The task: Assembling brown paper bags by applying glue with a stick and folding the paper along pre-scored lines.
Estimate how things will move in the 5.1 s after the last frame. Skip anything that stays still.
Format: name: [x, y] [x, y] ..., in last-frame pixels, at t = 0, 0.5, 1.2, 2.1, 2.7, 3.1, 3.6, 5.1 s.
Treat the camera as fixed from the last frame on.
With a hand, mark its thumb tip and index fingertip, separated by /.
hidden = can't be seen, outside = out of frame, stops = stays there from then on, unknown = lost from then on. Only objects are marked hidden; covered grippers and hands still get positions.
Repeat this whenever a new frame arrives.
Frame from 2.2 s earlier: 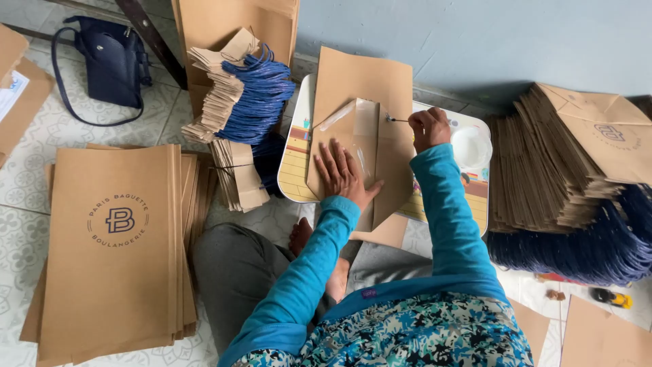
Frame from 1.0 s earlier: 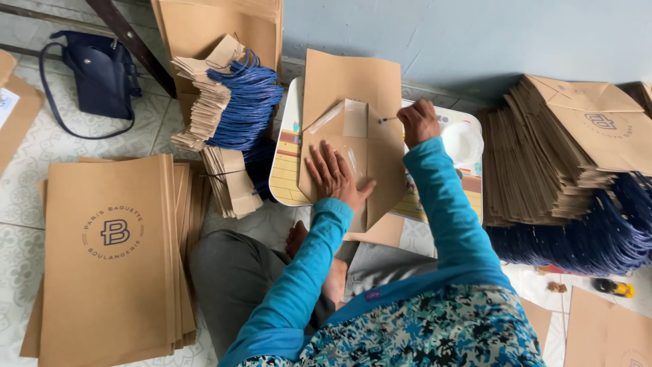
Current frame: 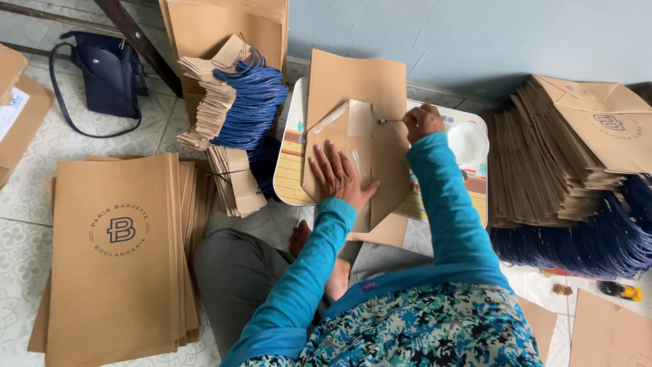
thin glue applicator stick: [395, 120] [352, 123] [339, 130] [411, 214] [392, 228] [405, 210] [409, 200] [410, 200]
left hand: [379, 182]/[338, 151] [371, 176]/[339, 151] [345, 166]/[339, 153] [375, 184]/[341, 148] [375, 181]/[340, 146] [375, 181]/[340, 146] [377, 178]/[341, 144] [375, 167]/[339, 142]
right hand: [405, 119]/[408, 119] [361, 123]/[359, 122] [345, 131]/[347, 130] [422, 222]/[420, 217] [401, 231]/[398, 230] [412, 219]/[405, 217] [417, 206]/[412, 205] [422, 206]/[418, 204]

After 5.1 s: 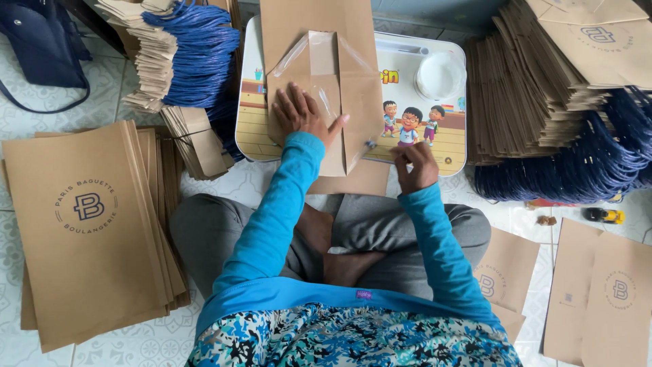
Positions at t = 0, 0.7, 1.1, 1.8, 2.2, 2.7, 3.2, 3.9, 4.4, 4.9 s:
thin glue applicator stick: [385, 148] [453, 77] [446, 79] [438, 113] [365, 171] [366, 171] [367, 174] [333, 148] [334, 155] [320, 147]
left hand: [345, 115]/[305, 92] [293, 114]/[298, 94] [295, 113]/[299, 93] [299, 116]/[301, 96] [299, 117]/[301, 96] [299, 117]/[301, 96] [300, 116]/[302, 98] [295, 119]/[305, 101] [290, 114]/[303, 96] [287, 114]/[304, 97]
right hand: [398, 153]/[393, 151] [463, 81]/[461, 80] [454, 78]/[453, 79] [434, 111]/[435, 120] [371, 174]/[368, 171] [373, 176]/[368, 173] [371, 179]/[368, 177] [338, 149]/[333, 147] [337, 154]/[335, 155] [320, 144]/[321, 146]

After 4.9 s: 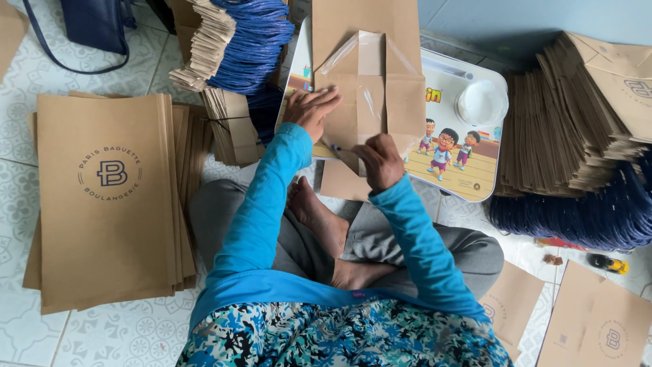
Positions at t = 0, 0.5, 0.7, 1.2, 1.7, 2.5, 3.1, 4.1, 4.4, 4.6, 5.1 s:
thin glue applicator stick: [350, 151] [345, 142] [367, 166] [368, 161] [353, 140] [510, 113] [521, 109] stops
left hand: [322, 113]/[342, 99] [321, 115]/[341, 99] [322, 115]/[341, 99] [320, 115]/[340, 99] [319, 114]/[341, 99] [330, 94]/[334, 75] [326, 77]/[317, 59] [323, 93]/[333, 81] [322, 92]/[343, 84] [318, 92]/[342, 87] [318, 92]/[319, 92]
right hand: [355, 148]/[355, 150] [346, 136]/[347, 140] [373, 162]/[370, 165] [370, 158]/[369, 157] [355, 135]/[353, 136] [504, 102]/[518, 94] [407, 78]/[407, 56] [412, 92]/[397, 78] [408, 99]/[391, 89] [409, 100]/[390, 92] [344, 92]/[347, 90]

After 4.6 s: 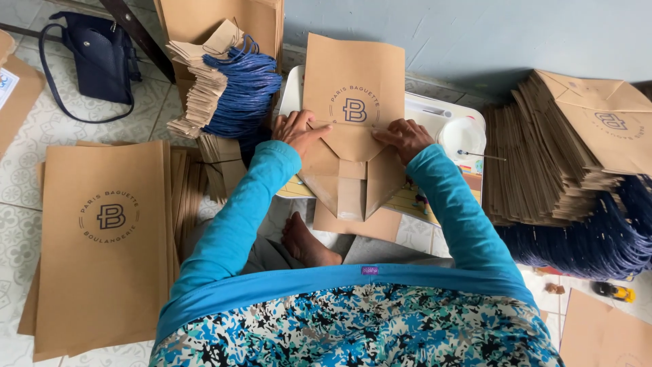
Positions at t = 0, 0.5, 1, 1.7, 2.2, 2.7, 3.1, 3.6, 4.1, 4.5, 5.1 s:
brown paper bag with logo: [354, 122] [356, 119] [356, 119] [357, 119] [358, 118] [358, 116] [357, 117] [358, 116] [360, 106] stops
left hand: [306, 136]/[329, 131] [308, 135]/[309, 135] [312, 133]/[327, 127] [318, 151]/[333, 147] [328, 162]/[334, 153] [332, 158]/[333, 149] [334, 159]/[334, 152] [315, 193]/[328, 160] [333, 162]/[324, 155] [328, 177]/[329, 163] [332, 167]/[327, 148]
right hand: [393, 141]/[373, 134] [331, 135]/[334, 133] [396, 135]/[400, 138] [390, 157]/[382, 148] [378, 172]/[370, 159] [400, 143]/[397, 138] [371, 172]/[370, 161] [378, 202]/[386, 168] [377, 176]/[388, 162] [385, 188]/[391, 168] [383, 176]/[390, 147]

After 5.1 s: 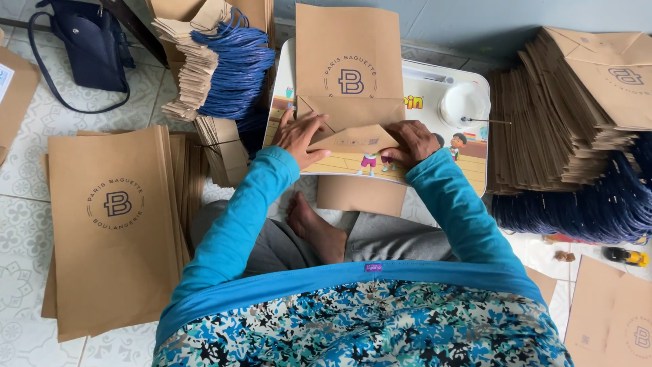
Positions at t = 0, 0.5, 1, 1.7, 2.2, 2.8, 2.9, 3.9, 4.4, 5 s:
left hand: [328, 151]/[321, 132] [331, 140]/[330, 118] [318, 138]/[330, 125] [294, 144]/[311, 139] [302, 151]/[307, 133] [303, 154]/[307, 132] [302, 155]/[307, 132] [303, 157]/[318, 130] [301, 158]/[318, 131] [309, 151]/[314, 143]
right hand: [380, 157]/[387, 126] [369, 137]/[389, 101] [335, 151]/[334, 122] [327, 153]/[327, 122] [305, 151]/[308, 141] [306, 152]/[310, 143] [307, 152]/[310, 143] [316, 169]/[311, 145] [326, 157]/[322, 135] [326, 152]/[319, 132]

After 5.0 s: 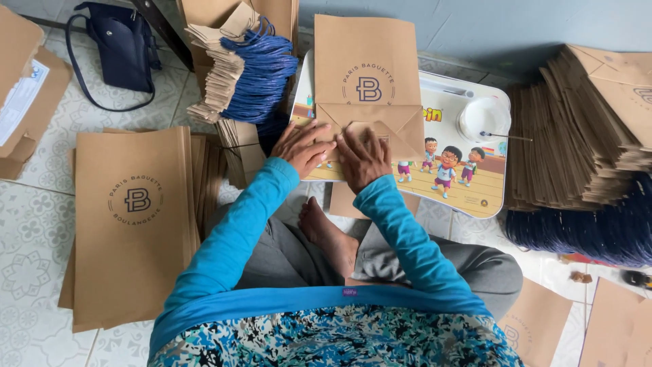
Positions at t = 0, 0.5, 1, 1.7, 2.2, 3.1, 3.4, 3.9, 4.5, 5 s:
brown paper bag with logo: [368, 89] [360, 83] [359, 88] [347, 85] [349, 83] [346, 78] [352, 77] [351, 75] [352, 78] [348, 83]
left hand: [324, 154]/[329, 147] [350, 141]/[350, 116] [352, 149]/[356, 123] [359, 141]/[368, 118] [354, 131]/[371, 114] [353, 129]/[360, 107] [339, 142]/[342, 116] [339, 137]/[342, 114] [343, 136]/[345, 117] [326, 146]/[335, 134]
right hand: [340, 157]/[335, 136] [352, 138]/[359, 108] [358, 146]/[369, 118] [396, 164]/[395, 133] [400, 162]/[408, 141] [360, 127]/[370, 101] [371, 114]/[390, 90] [378, 94]/[402, 76] [373, 93]/[400, 80] [368, 101]/[405, 92]

